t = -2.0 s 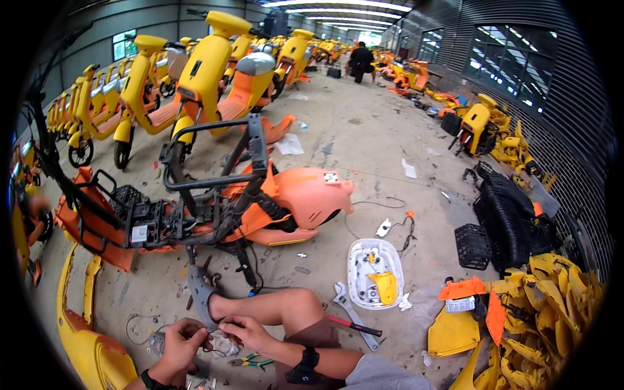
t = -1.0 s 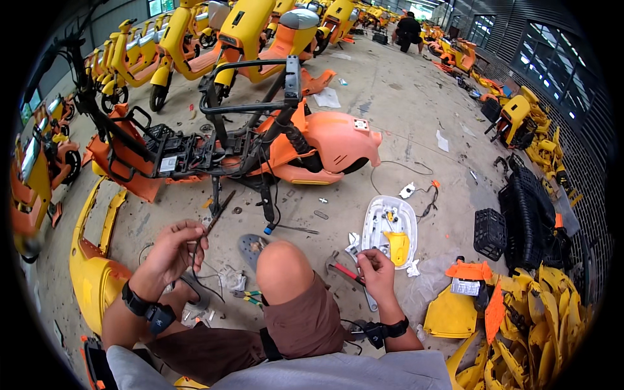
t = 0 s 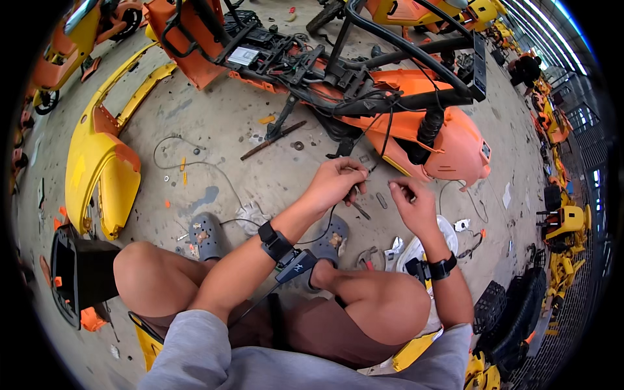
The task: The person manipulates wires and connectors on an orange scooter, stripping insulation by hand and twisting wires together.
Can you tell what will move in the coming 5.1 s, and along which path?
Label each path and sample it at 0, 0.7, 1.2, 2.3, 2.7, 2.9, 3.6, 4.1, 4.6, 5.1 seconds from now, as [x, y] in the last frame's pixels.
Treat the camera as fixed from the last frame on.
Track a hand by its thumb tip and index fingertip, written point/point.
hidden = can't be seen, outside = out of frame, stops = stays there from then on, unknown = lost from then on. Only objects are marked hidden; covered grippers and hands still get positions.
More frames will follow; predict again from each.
thin black cable with red inner wire: [330, 216] [320, 160] [331, 145] [340, 137] [337, 135] [334, 136] [338, 138] [337, 136] [344, 129] [349, 129]
left hand: [363, 172]/[365, 173] [353, 120]/[354, 120] [354, 116]/[356, 116] [356, 111]/[353, 107] [354, 109]/[350, 106] [354, 109]/[346, 107] [360, 113]/[358, 104] [359, 111]/[360, 102] [360, 109]/[355, 106] [359, 102]/[358, 103]
right hand: [392, 188]/[391, 184] [351, 140]/[349, 135] [366, 132]/[374, 121] [365, 128]/[357, 123] [365, 119]/[355, 127] [359, 116]/[352, 117] [356, 120]/[352, 120] [349, 124]/[355, 121] [351, 125]/[357, 123] [360, 122]/[362, 120]

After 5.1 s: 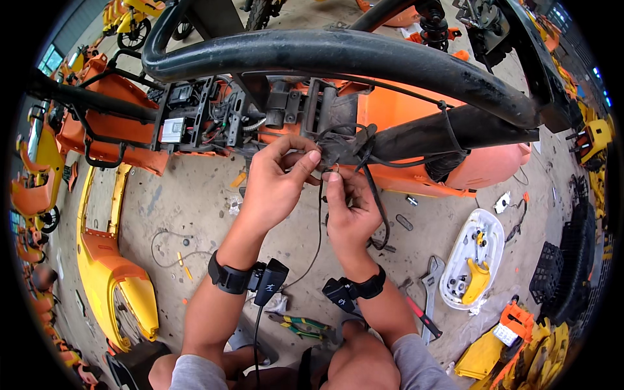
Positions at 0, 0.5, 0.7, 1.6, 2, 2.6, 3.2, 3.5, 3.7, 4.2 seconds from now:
thin black cable with red inner wire: [321, 200] [315, 206] [313, 212] [270, 287] outside outside outside outside stops
left hand: [318, 153]/[319, 152] [323, 158]/[322, 156] [323, 158]/[321, 152] [279, 265]/[283, 257] outside/[207, 382] outside outside outside outside outside
right hand: [334, 178]/[337, 171] [329, 179]/[335, 170] [331, 178]/[336, 168] [298, 247]/[295, 233] outside outside outside outside outside outside

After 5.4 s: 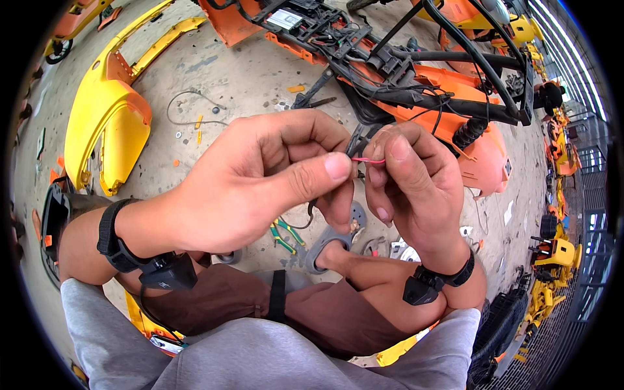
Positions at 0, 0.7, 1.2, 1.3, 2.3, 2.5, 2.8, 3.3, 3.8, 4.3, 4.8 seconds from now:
thin black cable with red inner wire: [355, 160] [316, 194] [315, 198] [316, 197] [307, 188] [315, 203] [319, 202] [316, 185] [316, 176] [325, 191] [313, 203]
left hand: [348, 164]/[351, 167] [349, 134]/[355, 159] [350, 138]/[352, 165] [349, 135]/[354, 163] [302, 180]/[301, 165] [309, 176]/[297, 168] [318, 182]/[297, 197] [311, 185]/[302, 206] [320, 182]/[311, 206] [329, 185]/[294, 242] [324, 217]/[288, 247]
right hand: [398, 143]/[375, 151] [409, 150]/[374, 156] [413, 148]/[381, 153] [414, 144]/[383, 151] [321, 179]/[318, 183] [325, 190]/[318, 186] [337, 181]/[331, 186] [338, 177]/[329, 186] [321, 181]/[318, 200] [320, 211]/[315, 219] [315, 224]/[314, 227]

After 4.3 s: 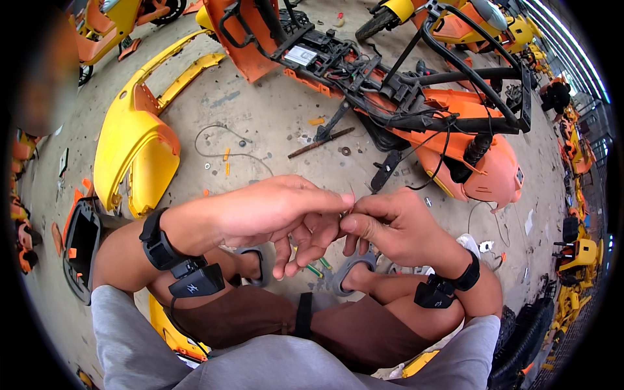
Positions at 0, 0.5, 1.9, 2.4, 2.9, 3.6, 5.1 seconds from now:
thin black cable with red inner wire: [349, 209] [340, 220] [346, 211] [347, 198] [349, 198] [349, 217] [365, 212]
left hand: [352, 203]/[325, 251] [349, 230]/[320, 258] [337, 203]/[325, 235] [338, 198]/[334, 222] [337, 193]/[324, 224] [345, 211]/[333, 237] [345, 184]/[345, 178]
right hand: [346, 225]/[342, 234] [342, 237]/[341, 241] [364, 213]/[351, 193] [359, 190]/[349, 182] [371, 173]/[356, 171] [365, 176]/[355, 180] [393, 155]/[375, 156]

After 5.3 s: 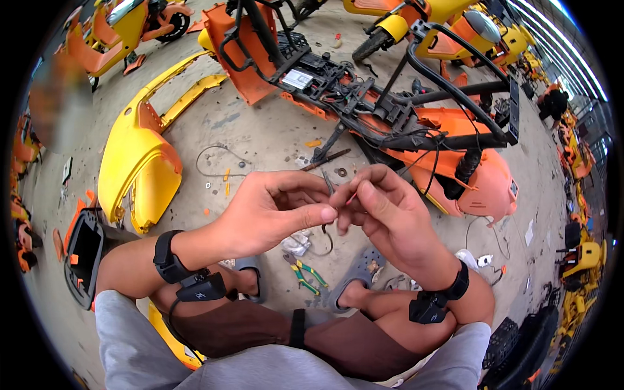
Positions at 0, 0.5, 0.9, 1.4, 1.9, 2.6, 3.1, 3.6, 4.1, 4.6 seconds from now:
thin black cable with red inner wire: [326, 228] [308, 224] [332, 192] [334, 208] [325, 215] [322, 219] [328, 224] [319, 218] [320, 222] [319, 226]
left hand: [328, 210]/[330, 198] [323, 195]/[320, 188] [312, 166]/[325, 182] [332, 198]/[336, 228] [324, 189]/[316, 240] [322, 194]/[294, 223] [326, 206]/[295, 243] [311, 213]/[288, 250] [310, 215]/[282, 249] [307, 214]/[278, 249]
right hand: [368, 183]/[351, 177] [330, 165]/[316, 171] [360, 168]/[335, 171] [351, 178]/[334, 190] [354, 181]/[336, 197] [354, 169]/[341, 195] [345, 182]/[320, 179] [330, 196]/[314, 199] [332, 201]/[315, 206] [336, 201]/[318, 206]

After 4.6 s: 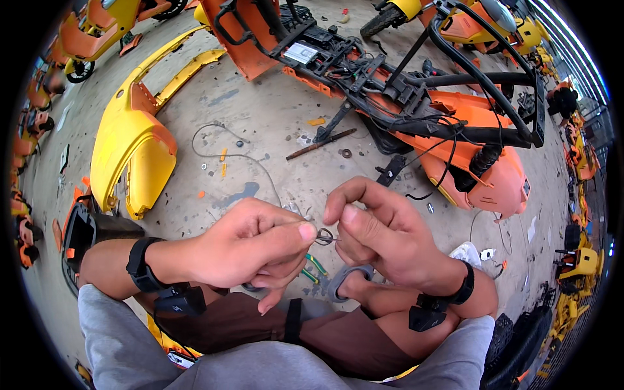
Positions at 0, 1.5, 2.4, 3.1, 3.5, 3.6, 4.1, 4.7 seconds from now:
thin black cable with red inner wire: [324, 237] [323, 253] [313, 229] [313, 233] [328, 239] [331, 249] [335, 240] [313, 240]
left hand: [310, 222]/[273, 263] [327, 204]/[310, 250] [306, 207]/[275, 262] [295, 209]/[259, 253] [317, 227]/[311, 238] [323, 234]/[316, 234] [327, 238]/[311, 255] [329, 265]/[271, 288]
right hand: [346, 207]/[324, 210] [349, 208]/[324, 226] [345, 212]/[326, 234] [341, 219]/[327, 236] [331, 204]/[312, 229] [329, 209]/[310, 230] [358, 183]/[329, 202] [354, 197]/[329, 235]

